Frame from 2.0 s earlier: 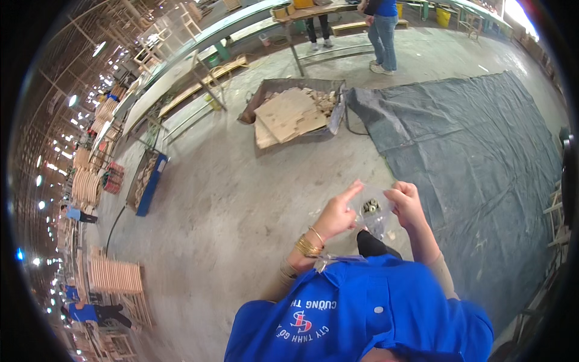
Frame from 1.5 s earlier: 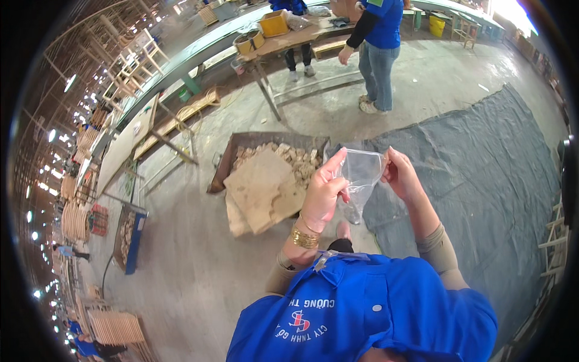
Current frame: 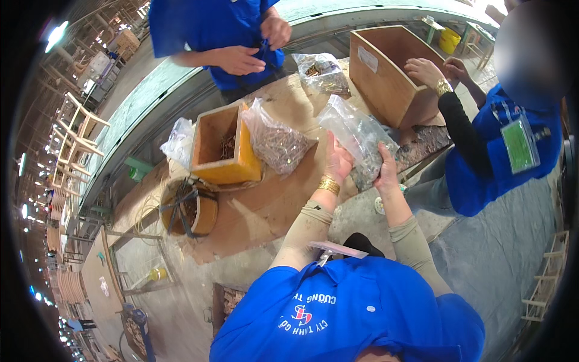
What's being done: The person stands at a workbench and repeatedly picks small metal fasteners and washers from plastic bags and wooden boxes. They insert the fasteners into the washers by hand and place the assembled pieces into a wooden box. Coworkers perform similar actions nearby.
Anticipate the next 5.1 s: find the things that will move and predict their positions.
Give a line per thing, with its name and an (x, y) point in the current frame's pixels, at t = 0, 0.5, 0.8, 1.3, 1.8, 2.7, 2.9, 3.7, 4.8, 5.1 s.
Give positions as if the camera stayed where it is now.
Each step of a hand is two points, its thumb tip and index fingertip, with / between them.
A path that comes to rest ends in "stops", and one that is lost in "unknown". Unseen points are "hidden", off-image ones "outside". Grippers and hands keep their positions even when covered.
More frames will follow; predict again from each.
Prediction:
clear zip bag of washers: (358, 138) (354, 119) (354, 118) (358, 127) (361, 130) (345, 152) (342, 153) (314, 154) (272, 168) (272, 168)
grey work gloves: hidden hidden hidden hidden hidden hidden hidden (367, 127) (345, 141) (351, 159)
left hand: (326, 131)/(345, 126) (327, 107)/(345, 105) (341, 110)/(350, 109) (349, 118)/(358, 116) (349, 115)/(357, 114) (333, 134)/(341, 136) (327, 130)/(334, 131) (303, 162)/(311, 157) (313, 151)/(315, 154) (336, 161)/(338, 162)
right hand: (380, 144)/(377, 139) (367, 115)/(375, 118) (365, 111)/(374, 112) (370, 121)/(377, 120) (375, 124)/(383, 125) (356, 136)/(360, 137) (341, 135)/(347, 139) (374, 150)/(379, 126) (369, 158)/(359, 139) (373, 161)/(363, 152)

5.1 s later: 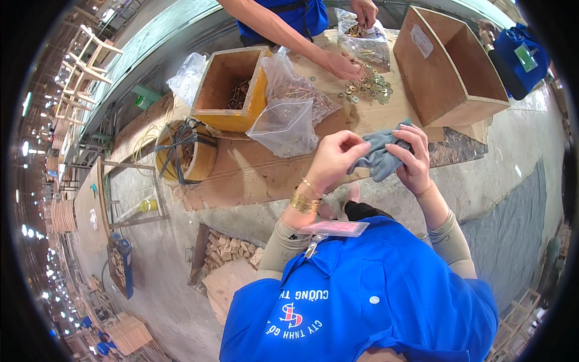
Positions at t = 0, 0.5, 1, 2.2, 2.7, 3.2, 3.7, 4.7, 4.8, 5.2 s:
grey work gloves: (380, 153) (404, 114) (410, 120) (368, 162) (323, 152) (318, 159) stops
left hand: (358, 142)/(360, 144) (363, 113)/(365, 114) (409, 116)/(402, 118) (356, 173)/(335, 151) (345, 168)/(335, 148) (353, 161)/(347, 148) (361, 156)/(358, 151) (368, 135)/(368, 129) (370, 119)/(369, 110) (378, 90)/(376, 81)
right hand: (398, 156)/(392, 144) (417, 124)/(416, 104) (413, 130)/(399, 99) (383, 160)/(366, 153) (378, 104)/(375, 97) (353, 34)/(351, 35) (350, 29)/(352, 33) (347, 42)/(350, 32) (346, 42)/(348, 33) (352, 34)/(351, 31)

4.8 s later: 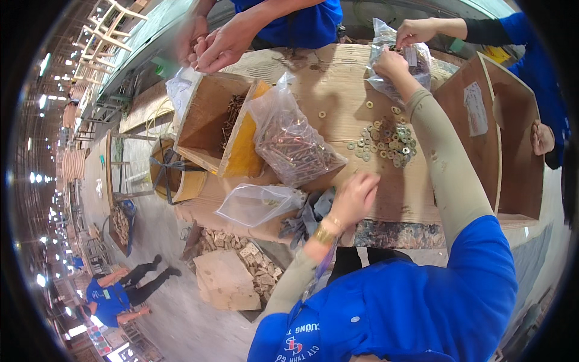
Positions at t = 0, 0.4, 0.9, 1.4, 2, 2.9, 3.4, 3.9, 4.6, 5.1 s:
handful of metal washers: hidden hidden (385, 126) (380, 131) (380, 139) (368, 174) (350, 216) (349, 215) (510, 205) (518, 176)
handful of brass bolts: hidden hidden (420, 83) (424, 133) (411, 56) (419, 179) (410, 156) (398, 128) (544, 226) (544, 195)
brass bolt: hidden hidden hidden hidden hidden hidden hidden hidden (532, 206) (533, 184)
left hand: (374, 189)/(377, 178) (400, 143)/(401, 130) (387, 129)/(390, 123) (385, 121)/(384, 120) (383, 128)/(387, 125) (372, 164)/(375, 161) (354, 208)/(356, 202) (355, 203)/(358, 201) (516, 203)/(519, 199) (525, 182)/(525, 178)
right hand: (380, 65)/(386, 52) (389, 59)/(389, 53) (419, 85)/(417, 80) (423, 130)/(420, 125) (411, 59)/(410, 49) (427, 161)/(419, 169) (375, 130)/(375, 122) (383, 128)/(386, 128) (544, 216)/(542, 210) (541, 194)/(543, 188)

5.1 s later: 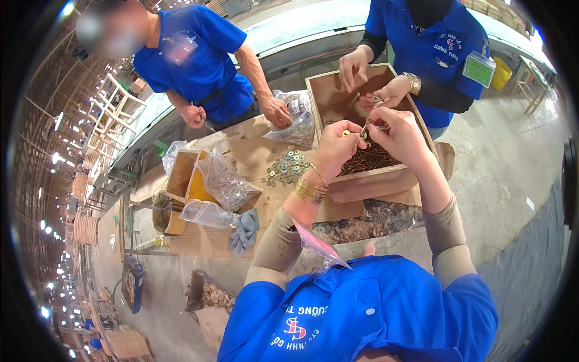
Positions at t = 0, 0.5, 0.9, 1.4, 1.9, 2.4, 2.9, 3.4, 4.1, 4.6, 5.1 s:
handful of metal washers: (347, 135) (359, 143) (292, 147) (283, 206) (285, 210) (287, 203) (275, 190) (315, 142) (292, 184) (280, 206) (306, 175)
handful of brass bolts: (382, 127) (413, 142) (390, 196) (327, 227) (306, 196) (308, 189) (290, 178) hidden hidden (318, 237) (313, 170)
brass bolt: hidden hidden hidden hidden (294, 205) (300, 195) (279, 183) (319, 144) hidden hidden hidden
left hand: (360, 134)/(362, 132) (359, 139)/(364, 138) (293, 134)/(299, 132) (281, 195)/(284, 190) (286, 204)/(287, 199) (290, 201)/(293, 200) (279, 184)/(283, 181) (326, 142)/(330, 142) (353, 134)/(358, 137) (278, 196)/(285, 194) (294, 173)/(297, 174)
right hand: (373, 128)/(375, 122) (414, 123)/(405, 120) (393, 174)/(385, 172) (316, 220)/(314, 214) (299, 196)/(296, 187) (299, 194)/(299, 196) (281, 178)/(277, 168) (326, 147)/(319, 140) (409, 214)/(406, 207) (313, 229)/(312, 232) (307, 178)/(305, 175)

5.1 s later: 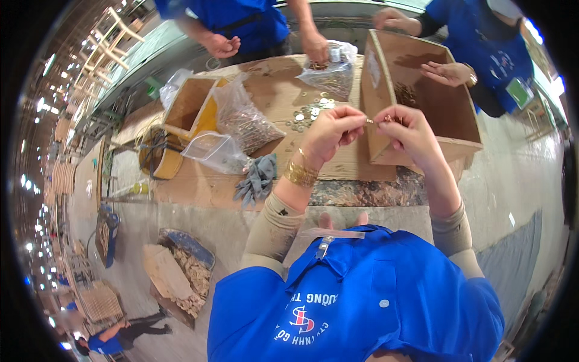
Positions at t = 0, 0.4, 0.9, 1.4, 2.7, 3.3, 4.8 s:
handful of metal washers: (367, 124) (412, 97) (421, 100) (391, 96) hidden (354, 99) hidden
handful of brass bolts: (393, 120) (408, 110) (425, 99) (439, 89) hidden hidden hidden
brass bolt: (371, 120) (421, 97) hidden hidden hidden hidden hidden
left hand: (361, 118)/(364, 120) (413, 95)/(416, 95) (421, 100)/(422, 100) (393, 92)/(396, 92) (408, 84)/(415, 86) (356, 96)/(361, 97) (416, 85)/(419, 88)
right hand: (384, 127)/(380, 123) (432, 96)/(431, 97) (437, 81)/(434, 88) (435, 90)/(430, 93) (435, 100)/(430, 94) (393, 83)/(392, 81) (454, 104)/(450, 92)

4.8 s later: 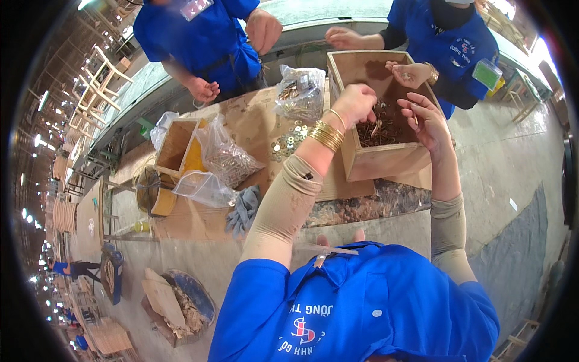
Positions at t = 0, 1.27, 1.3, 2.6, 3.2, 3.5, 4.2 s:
left hand: (373, 98)/(377, 100) (314, 124)/(322, 122) (318, 122)/(325, 120) (302, 109)/(305, 101) (290, 190)/(290, 185) (286, 198)/(288, 192) (281, 201)/(284, 197)
right hand: (415, 107)/(409, 96) (359, 106)/(358, 100) (360, 104)/(359, 98) (351, 152)/(348, 153) (291, 98)/(287, 96) (301, 99)/(298, 99) (302, 101)/(301, 100)

